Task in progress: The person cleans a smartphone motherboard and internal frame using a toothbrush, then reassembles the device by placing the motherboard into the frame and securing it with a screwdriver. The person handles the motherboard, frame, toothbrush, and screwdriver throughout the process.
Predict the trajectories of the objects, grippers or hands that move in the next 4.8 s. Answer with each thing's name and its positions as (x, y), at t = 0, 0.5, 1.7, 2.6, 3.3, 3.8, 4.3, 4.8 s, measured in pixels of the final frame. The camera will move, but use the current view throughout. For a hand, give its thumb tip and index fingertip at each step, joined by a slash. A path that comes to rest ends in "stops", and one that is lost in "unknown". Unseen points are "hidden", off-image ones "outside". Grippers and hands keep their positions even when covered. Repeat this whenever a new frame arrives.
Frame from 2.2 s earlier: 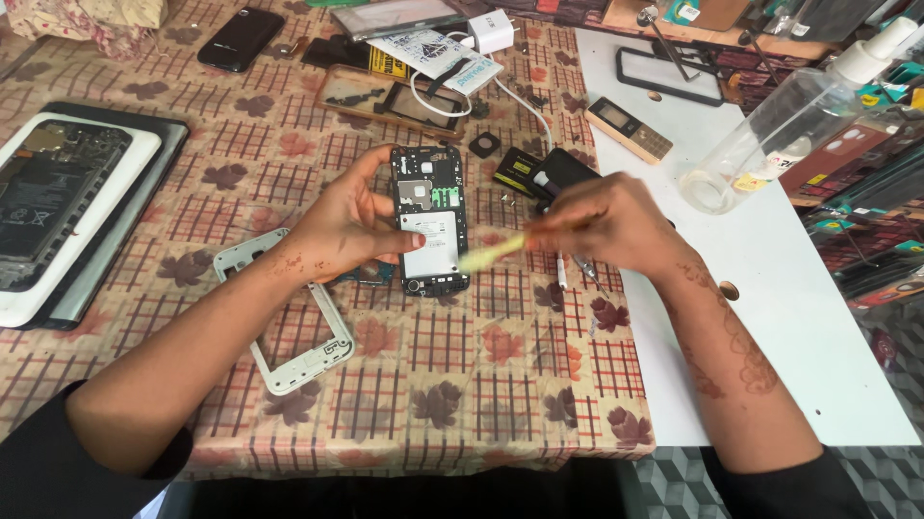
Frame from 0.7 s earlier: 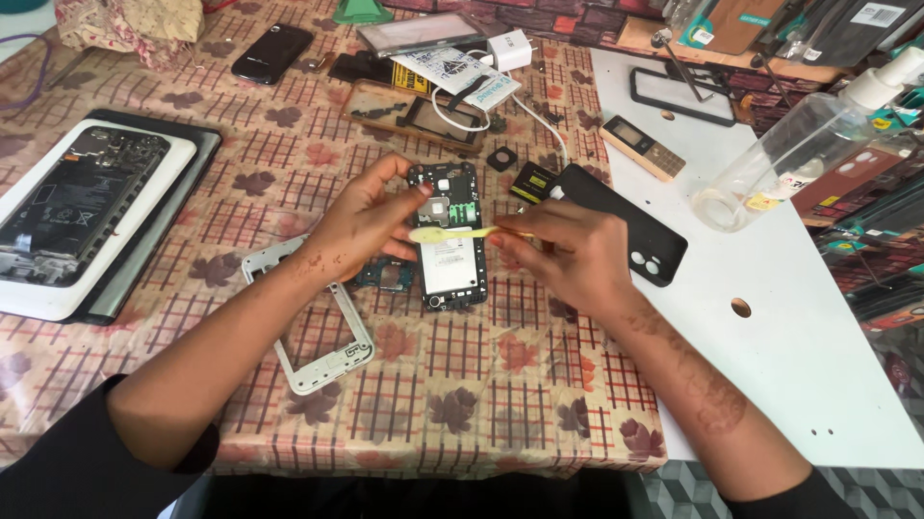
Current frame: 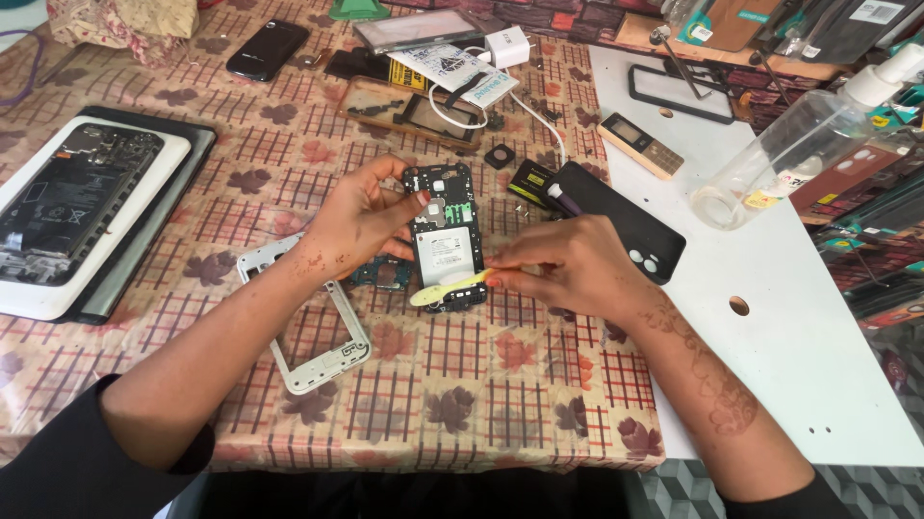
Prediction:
yellow toothbrush: (491, 271) (497, 268) (489, 274) (538, 269) (529, 267) (530, 263) (537, 257) (489, 270)
right hand: (495, 282)/(496, 268) (505, 280)/(505, 264) (496, 285)/(500, 267) (540, 280)/(546, 266) (536, 275)/(534, 260) (537, 274)/(529, 258) (544, 266)/(540, 249) (494, 281)/(502, 267)

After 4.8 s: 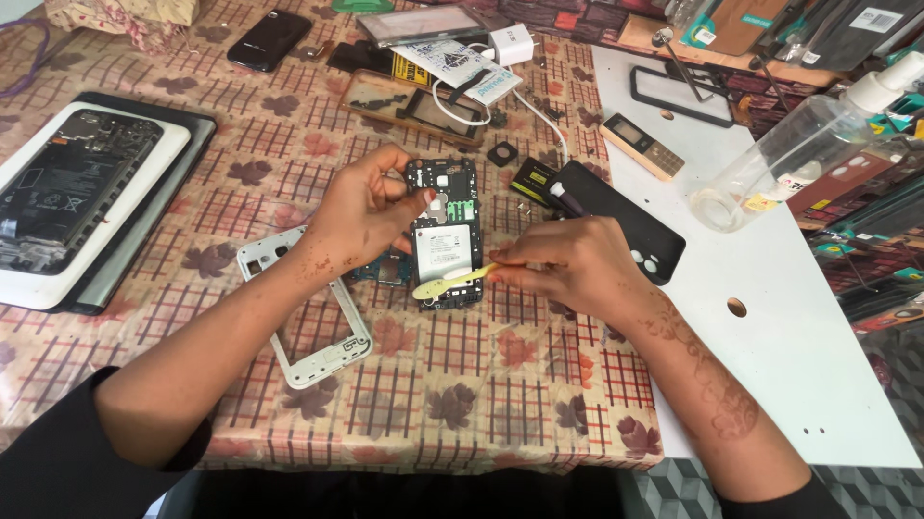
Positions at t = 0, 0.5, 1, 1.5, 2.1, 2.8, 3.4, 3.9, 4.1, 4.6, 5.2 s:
black smartphone chassis with white label: (443, 234) (447, 235) (448, 234) (446, 234) (448, 234) (447, 234) (482, 299) stops
yellow toothbrush: (492, 267) (496, 261) (518, 216) (493, 228) (540, 260) (513, 264) (625, 161) (604, 200) (603, 203) (614, 213) (614, 213)
small blue circuit board with metal slots: (387, 270) (387, 270) (387, 270) (387, 270) (387, 270) (387, 270) (387, 270) (401, 248) (415, 247) (439, 257) (471, 258)
long narrow blue motherboard: hidden hidden hidden hidden hidden hidden (406, 248) (411, 232) (420, 219) (458, 238) (403, 179)
left hand: (431, 197)/(429, 182) (432, 200)/(430, 184) (431, 198)/(426, 181) (431, 197)/(426, 181) (431, 200)/(428, 182) (433, 199)/(430, 179) (427, 233)/(417, 203) (392, 282)/(422, 216) (403, 245)/(435, 199) (434, 240)/(458, 211) (399, 175)/(401, 153)
right hand: (496, 277)/(505, 264) (501, 273)/(503, 257) (519, 223)/(531, 213) (494, 243)/(514, 233) (544, 273)/(558, 259) (518, 276)/(523, 266) (639, 183)/(641, 160) (599, 214)/(613, 188) (594, 211)/(607, 177) (461, 278)/(474, 195) (487, 273)/(479, 223)

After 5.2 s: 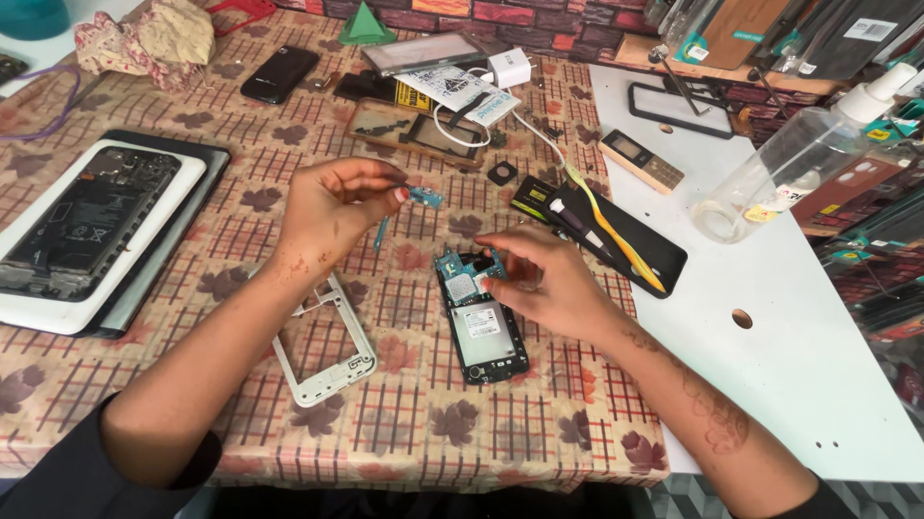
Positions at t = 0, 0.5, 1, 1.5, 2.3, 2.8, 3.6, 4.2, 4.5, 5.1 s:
black smartphone chassis with white label: (482, 316) (482, 316) (482, 316) (482, 316) (482, 316) (482, 316) (482, 316) (471, 313) (454, 285) (446, 292)
small blue circuit board with metal slots: (469, 277) (467, 281) (469, 284) (466, 281) (463, 275) (470, 283) (472, 284) (464, 278) (445, 252) (436, 255)
long narrow blue motherboard: (403, 202) (407, 244) (414, 255) (422, 253) (422, 263) (424, 247) (458, 276) (569, 170) (514, 210) (473, 264)
left hand: (398, 199)/(400, 178) (439, 265)/(439, 252) (453, 291)/(444, 254) (456, 280)/(450, 232) (459, 298)/(454, 239) (453, 272)/(451, 226) (457, 289)/(474, 237) (452, 304)/(459, 244) (434, 275)/(440, 223) (447, 285)/(448, 252)
right hand: (487, 290)/(477, 242) (486, 294)/(481, 267) (498, 283)/(488, 271) (495, 291)/(490, 279) (493, 317)/(490, 286) (499, 308)/(490, 267) (483, 302)/(478, 258) (571, 204)/(606, 158) (521, 250)/(522, 182) (499, 288)/(492, 277)

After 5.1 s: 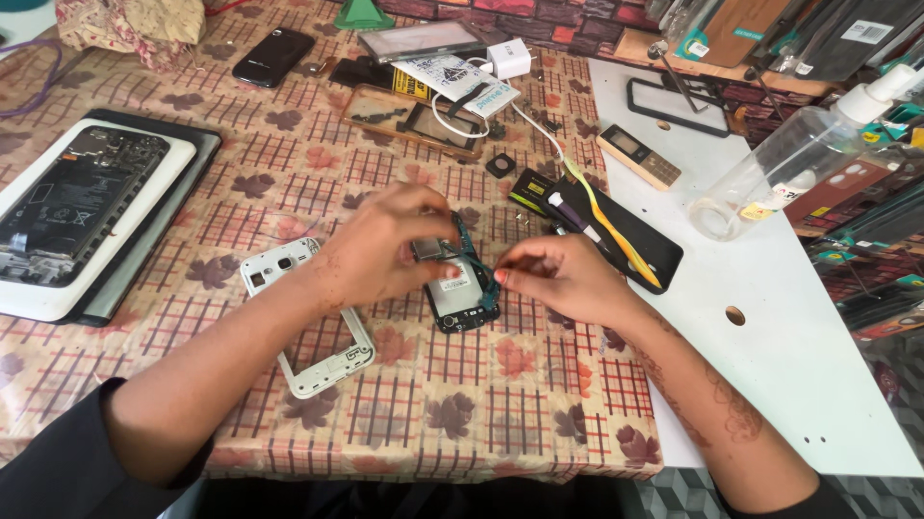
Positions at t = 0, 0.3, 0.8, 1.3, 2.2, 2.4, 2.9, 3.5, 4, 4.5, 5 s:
white phone mid-frame: (306, 317) (306, 317) (306, 317) (306, 317) (306, 317) (306, 317) (306, 317) (306, 317) (306, 317) (311, 314) (287, 264)
left hand: (448, 277)/(450, 244) (448, 310)/(454, 281) (459, 338)/(465, 305) (455, 328)/(464, 295) (447, 350)/(463, 325) (455, 330)/(465, 305) (457, 325)/(472, 273) (455, 293)/(459, 227) (412, 205)/(419, 186) (297, 303)/(289, 240) (297, 271)/(290, 206)
right hand: (499, 281)/(492, 270) (491, 287)/(483, 256) (491, 292)/(487, 247) (499, 320)/(490, 242) (502, 325)/(480, 242) (505, 322)/(483, 242) (504, 332)/(481, 236) (496, 327)/(488, 244) (514, 282)/(496, 250) (493, 283)/(494, 267) (517, 247)/(518, 239)

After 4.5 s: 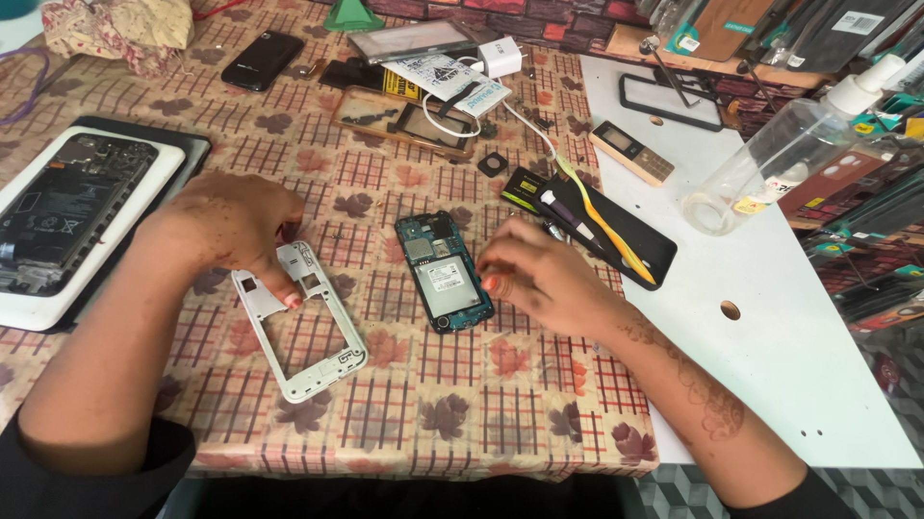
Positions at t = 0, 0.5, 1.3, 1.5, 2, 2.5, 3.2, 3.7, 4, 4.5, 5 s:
black smartphone chassis with white label: (443, 272) (443, 272) (443, 272) (443, 272) (463, 300) (474, 294) (468, 270) (455, 244) (464, 218) (476, 200) (475, 202)
white phone mid-frame: (299, 320) (272, 272) (444, 241) (455, 270) (449, 294) (462, 289) (466, 264) (450, 237) (457, 211) (467, 197) (468, 199)
left hand: (288, 310)/(278, 247) (288, 277)/(280, 212) (416, 240)/(401, 181) (438, 268)/(427, 206) (429, 307)/(410, 220) (457, 305)/(430, 199) (436, 236)/(435, 229) (415, 213)/(413, 209) (408, 204)/(418, 208) (404, 196)/(409, 184) (398, 189)/(408, 178)
right hand: (483, 286)/(485, 269) (506, 249)/(507, 241) (516, 227)/(510, 224) (511, 227)/(511, 221) (481, 278)/(485, 237) (484, 270)/(470, 254) (492, 257)/(477, 240) (479, 296)/(475, 256) (501, 245)/(497, 210) (518, 224)/(511, 224) (509, 236)/(502, 227)

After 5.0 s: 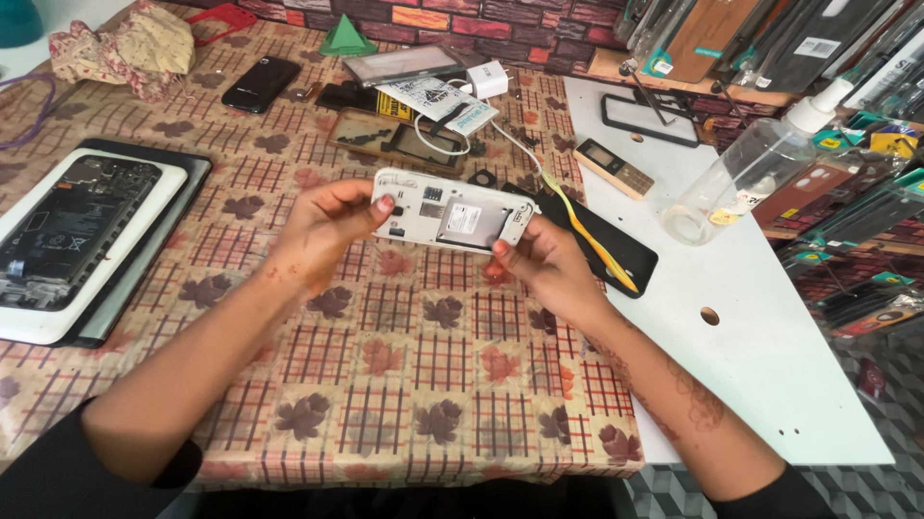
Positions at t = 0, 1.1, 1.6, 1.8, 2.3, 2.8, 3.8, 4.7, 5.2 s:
black smartphone chassis with white label: (461, 216) (453, 279) (453, 287) stops
yellow toothbrush: (582, 231) (576, 207) (551, 215) stops
white phone mid-frame: (455, 213) (446, 277) (446, 286) stops
silver precision screwdriver: (560, 268) (560, 268) (561, 270) (568, 224) (550, 212) (539, 209) (506, 225) (480, 262) (480, 263)
left hand: (387, 205)/(397, 194) (415, 255)/(404, 251) (356, 186)/(347, 139) (314, 224)/(314, 203) (320, 250)/(330, 246) (351, 238)/(355, 234) (359, 245)/(365, 236) (407, 269)/(407, 256) (400, 331)/(419, 248)
right hand: (496, 248)/(489, 240) (561, 196)/(575, 192) (546, 258)/(561, 254) (579, 208)/(578, 207) (554, 215)/(579, 169) (539, 215)/(575, 163) (519, 221)/(530, 208) (501, 250)/(505, 239) (500, 250)/(502, 234)

